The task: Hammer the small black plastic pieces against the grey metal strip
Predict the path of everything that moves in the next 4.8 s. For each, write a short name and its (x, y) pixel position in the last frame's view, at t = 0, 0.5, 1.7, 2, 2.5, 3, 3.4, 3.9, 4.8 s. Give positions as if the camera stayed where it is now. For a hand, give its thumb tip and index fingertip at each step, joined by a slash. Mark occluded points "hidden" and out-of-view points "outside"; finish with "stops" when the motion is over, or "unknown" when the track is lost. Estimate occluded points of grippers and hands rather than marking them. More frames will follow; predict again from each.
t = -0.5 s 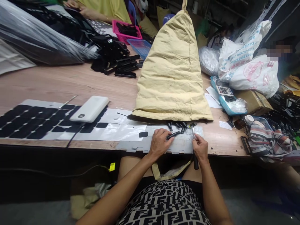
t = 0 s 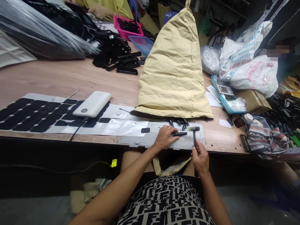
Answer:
small hammer with black handle: (195, 148) (191, 151) (201, 141) (201, 142) (201, 142) (200, 142) (200, 142) (201, 141) (188, 147)
small black plastic piece: (171, 122) (171, 122) (171, 122) (171, 122) (171, 122) (170, 121) (168, 129) (177, 131) (175, 131)
left hand: (178, 136)/(178, 133) (178, 137)/(178, 134) (177, 133)/(176, 136) (176, 133)/(175, 138) (177, 162)/(176, 160) (174, 122)/(168, 121) (169, 131)/(168, 131) (177, 134)/(176, 131) (177, 132)/(177, 130)
right hand: (194, 148)/(195, 139) (189, 150)/(189, 140) (200, 136)/(201, 131) (199, 137)/(200, 131) (199, 137)/(200, 131) (199, 137)/(200, 131) (199, 137)/(200, 131) (199, 137)/(201, 131) (186, 147)/(185, 138)

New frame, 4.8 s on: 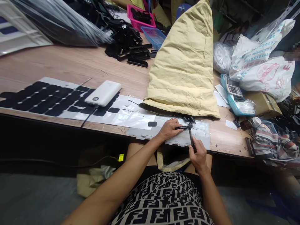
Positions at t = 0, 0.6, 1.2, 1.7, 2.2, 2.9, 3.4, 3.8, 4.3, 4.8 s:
small hammer with black handle: (193, 145) (192, 144) (206, 139) (207, 139) (206, 138) (207, 139) (196, 145) (194, 145) (202, 141) (209, 137)
small black plastic piece: (181, 128) (181, 128) (183, 128) (182, 154) hidden hidden hidden hidden hidden hidden
small black plastic piece: hidden hidden hidden hidden (177, 115) (182, 128) stops
left hand: (182, 129)/(183, 127) (181, 129)/(183, 127) (182, 127)/(180, 130) (180, 153)/(180, 151) (180, 117)/(176, 116) (180, 130)/(181, 127) (181, 129)/(182, 127) (182, 129)/(183, 126) (182, 129)/(183, 126) (180, 125)/(177, 131)
right hand: (192, 145)/(191, 136) (190, 143)/(189, 134) (206, 134)/(207, 129) (206, 134)/(207, 129) (206, 134)/(207, 129) (207, 134)/(207, 128) (195, 144)/(195, 136) (193, 144)/(191, 135) (201, 138)/(202, 130) (208, 133)/(210, 128)

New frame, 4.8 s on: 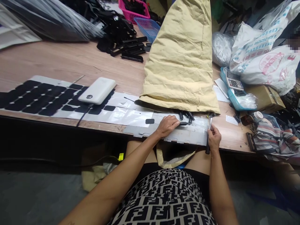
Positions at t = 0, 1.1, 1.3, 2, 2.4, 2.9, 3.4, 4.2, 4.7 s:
small hammer with black handle: (209, 133) (209, 134) (210, 133) (209, 136) (192, 142) (190, 141) (204, 134) (207, 132) (207, 132)
small black plastic piece: (181, 116) (180, 115) (174, 119) (182, 124) (180, 124) (180, 123) (182, 123) (184, 145) hidden
left hand: (179, 122)/(176, 127) (182, 117)/(178, 116) (173, 122)/(171, 122) (180, 126)/(179, 124) (180, 126)/(179, 124) (180, 126)/(180, 124) (180, 126)/(180, 124) (179, 143)/(178, 144) (192, 118)/(185, 121)
right hand: (209, 129)/(210, 124) (209, 130)/(210, 124) (209, 129)/(211, 124) (209, 133)/(211, 124) (190, 141)/(189, 132) (188, 140)/(187, 130) (203, 131)/(204, 123) (207, 129)/(209, 123) (207, 129)/(209, 123)

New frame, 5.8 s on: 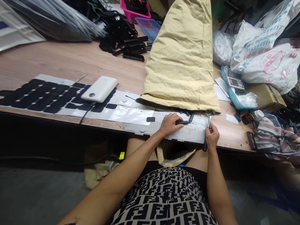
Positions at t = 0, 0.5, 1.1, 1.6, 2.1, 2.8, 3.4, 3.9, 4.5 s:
small hammer with black handle: (207, 131) (205, 135) (191, 141) (191, 139) (202, 134) (202, 134) (201, 133) (201, 133) (196, 137)
small black plastic piece: (191, 117) (191, 117) (191, 117) (191, 117) (191, 117) (191, 117) (191, 117) (190, 119) (184, 119)
left hand: (182, 125)/(182, 122) (182, 124)/(182, 122) (182, 124)/(183, 122) (182, 124)/(183, 121) (181, 117)/(179, 123) (179, 116)/(178, 125) (187, 142)/(184, 139) (187, 122)/(186, 120) (184, 121)/(184, 119)
right hand: (207, 128)/(209, 121) (203, 134)/(208, 125) (191, 139)/(190, 130) (190, 137)/(190, 128) (201, 130)/(203, 123) (202, 129)/(205, 123) (202, 129)/(203, 123) (201, 130)/(204, 123) (195, 135)/(195, 126)

